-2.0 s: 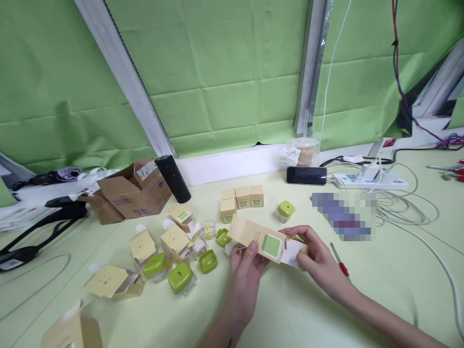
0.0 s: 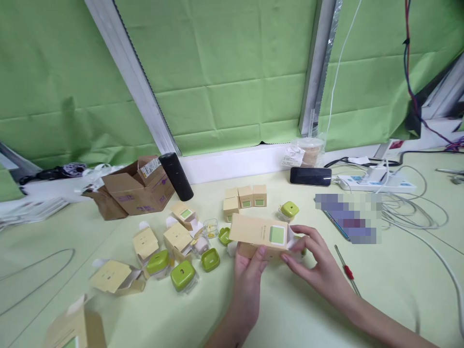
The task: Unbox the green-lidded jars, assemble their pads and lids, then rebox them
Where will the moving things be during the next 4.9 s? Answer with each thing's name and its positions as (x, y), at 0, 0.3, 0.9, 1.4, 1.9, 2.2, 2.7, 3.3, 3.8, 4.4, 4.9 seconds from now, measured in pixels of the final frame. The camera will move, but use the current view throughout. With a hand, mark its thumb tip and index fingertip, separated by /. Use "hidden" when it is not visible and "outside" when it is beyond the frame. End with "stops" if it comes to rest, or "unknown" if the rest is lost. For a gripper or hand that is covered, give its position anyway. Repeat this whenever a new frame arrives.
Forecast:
tan product carton: (261, 235) (269, 252) (295, 197) (288, 198) stops
green jar lid: hidden (300, 248) (300, 248) (290, 248) (293, 237) (284, 253) (282, 252) (273, 248) (279, 243) (275, 260) (275, 258)
clear jar base: hidden hidden (292, 256) (292, 256) (275, 266) hidden hidden hidden (268, 265) stops
white roller pad: hidden hidden hidden hidden (291, 243) (276, 259) (273, 253) (269, 251) (279, 254) (277, 273) (272, 272)
left hand: (264, 245)/(254, 225) (264, 245)/(260, 231) (284, 269)/(278, 252) (285, 272)/(274, 248) (287, 286)/(271, 246) (289, 270)/(272, 241) (282, 261)/(276, 246) (275, 260)/(271, 242) (278, 274)/(279, 243) (286, 268)/(272, 244) (284, 276)/(264, 236)
right hand: (286, 256)/(290, 255) (287, 261)/(288, 242) (301, 187)/(302, 183) (289, 245)/(292, 249) (299, 229)/(298, 233) (293, 239)/(293, 246) (282, 267)/(277, 238) (284, 259)/(278, 233) (292, 264)/(281, 243) (288, 271)/(277, 253) (291, 271)/(277, 246)

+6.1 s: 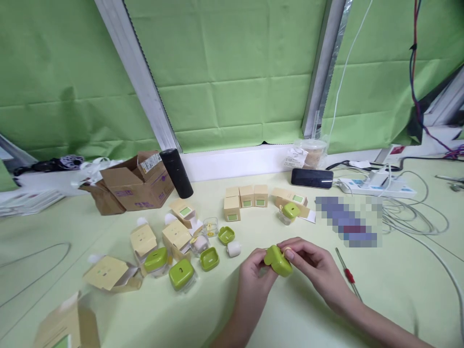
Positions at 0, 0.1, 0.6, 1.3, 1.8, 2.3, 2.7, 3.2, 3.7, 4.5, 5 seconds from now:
green jar lid: (278, 261) (279, 262) (276, 260) (275, 260) (280, 266) (279, 259) (283, 241) (272, 261) (312, 234) (314, 221) (314, 221)
clear jar base: hidden hidden hidden hidden hidden hidden (270, 263) (270, 273) (309, 242) (311, 229) (311, 229)
tan product carton: (231, 208) (231, 208) (231, 208) (231, 208) (231, 208) (231, 208) (231, 208) (231, 208) (231, 208) (237, 221) (272, 264)
left hand: (289, 264)/(283, 265) (289, 265)/(283, 267) (289, 264)/(280, 262) (280, 256)/(286, 255) (286, 263)/(292, 268) (283, 261)/(277, 259) (270, 271)/(268, 254) (273, 276)/(264, 243) (270, 270)/(261, 238) (243, 247)/(245, 233) (290, 288)/(273, 244)
right hand: (286, 251)/(282, 258) (286, 252)/(284, 259) (286, 257)/(284, 263) (289, 261)/(284, 258) (293, 269)/(296, 275) (286, 266)/(281, 244) (289, 251)/(285, 231) (279, 273)/(265, 257) (311, 244)/(306, 233) (244, 225)/(238, 220) (289, 269)/(277, 251)

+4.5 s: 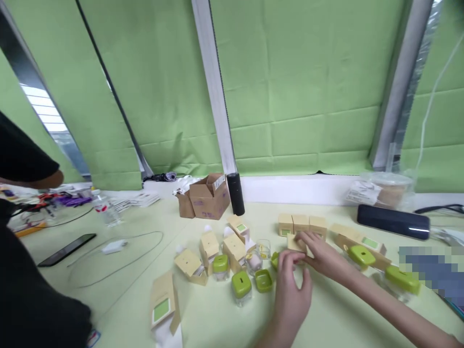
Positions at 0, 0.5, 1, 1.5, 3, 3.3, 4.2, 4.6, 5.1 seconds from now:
tan product carton: (296, 244) (347, 295) (340, 282) (335, 275) (333, 272) (335, 272) (335, 271) (343, 265) (337, 269)
left hand: (305, 272)/(307, 258) (372, 335)/(343, 279) (336, 298)/(332, 266) (324, 288)/(349, 275) (316, 260)/(324, 254) (317, 264)/(322, 254) (340, 285)/(317, 250) (342, 281)/(331, 259) (319, 259)/(312, 246)
right hand: (303, 251)/(296, 243) (369, 316)/(350, 286) (377, 310)/(356, 288) (365, 303)/(354, 297) (358, 310)/(357, 272) (365, 307)/(363, 274) (365, 315)/(358, 279) (369, 302)/(379, 296) (368, 304)/(371, 303)

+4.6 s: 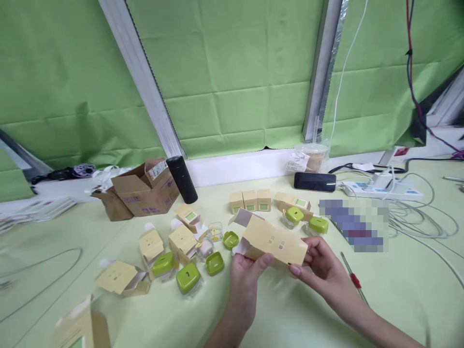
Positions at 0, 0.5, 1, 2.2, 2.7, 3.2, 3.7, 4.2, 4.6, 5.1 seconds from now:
tan product carton: (272, 243) (266, 249) hidden (203, 205) stops
green jar lid: hidden (298, 258) (295, 251) (289, 262) (283, 256) (286, 265) (285, 267) (291, 276) (308, 241) (294, 251)
white roller pad: hidden hidden hidden (279, 266) (276, 263) (283, 277) (278, 275) (283, 282) (285, 269) (285, 269)
left hand: (274, 254)/(267, 234) (255, 240)/(252, 226) unknown
right hand: (293, 264)/(301, 255) (294, 264)/(296, 261) (294, 255)/(291, 241) (291, 270)/(287, 245) (294, 276)/(282, 249) (299, 278)/(283, 260) (301, 285)/(286, 266) (304, 298)/(276, 262) (308, 260)/(298, 230) (296, 269)/(292, 238)

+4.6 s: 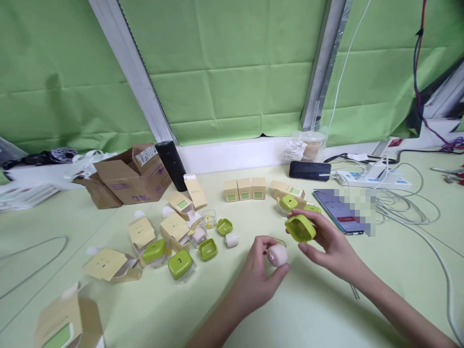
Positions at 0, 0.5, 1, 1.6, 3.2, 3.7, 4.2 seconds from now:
green jar lid: (300, 228) (287, 238) (275, 252) (275, 256) (193, 293) (148, 271) (152, 275)
clear jar base: (278, 244) (278, 244) (278, 244) (278, 244) (205, 288) (154, 278) (157, 284)
left hand: (286, 268)/(278, 248) (276, 247)/(273, 240) (281, 250)/(282, 245) (284, 257)/(283, 253) (201, 306)/(196, 278) (163, 269)/(131, 257) unknown
right hand: (300, 246)/(292, 217) (288, 255)/(285, 225) (285, 248)/(277, 238) (284, 260)/(277, 252) (286, 265)/(277, 233) (277, 229)/(267, 217) (255, 193)/(255, 184)

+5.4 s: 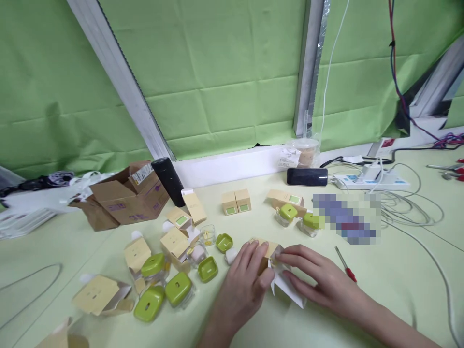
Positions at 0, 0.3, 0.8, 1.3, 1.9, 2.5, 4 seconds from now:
tan product carton: (271, 259) (277, 265) (253, 246) (261, 251) (268, 261) (249, 248) (166, 202)
left hand: (260, 272)/(273, 279) (266, 277)/(278, 282) (259, 253)/(238, 238) (258, 251)/(249, 230) (275, 269)/(246, 248) (249, 250)/(241, 232) (174, 203)/(163, 204)
right hand: (292, 275)/(274, 261) (291, 269)/(282, 264) (298, 244)/(295, 246) (291, 269)/(286, 241) (298, 279)/(290, 247) (288, 284)/(280, 266) (297, 268)/(285, 258)

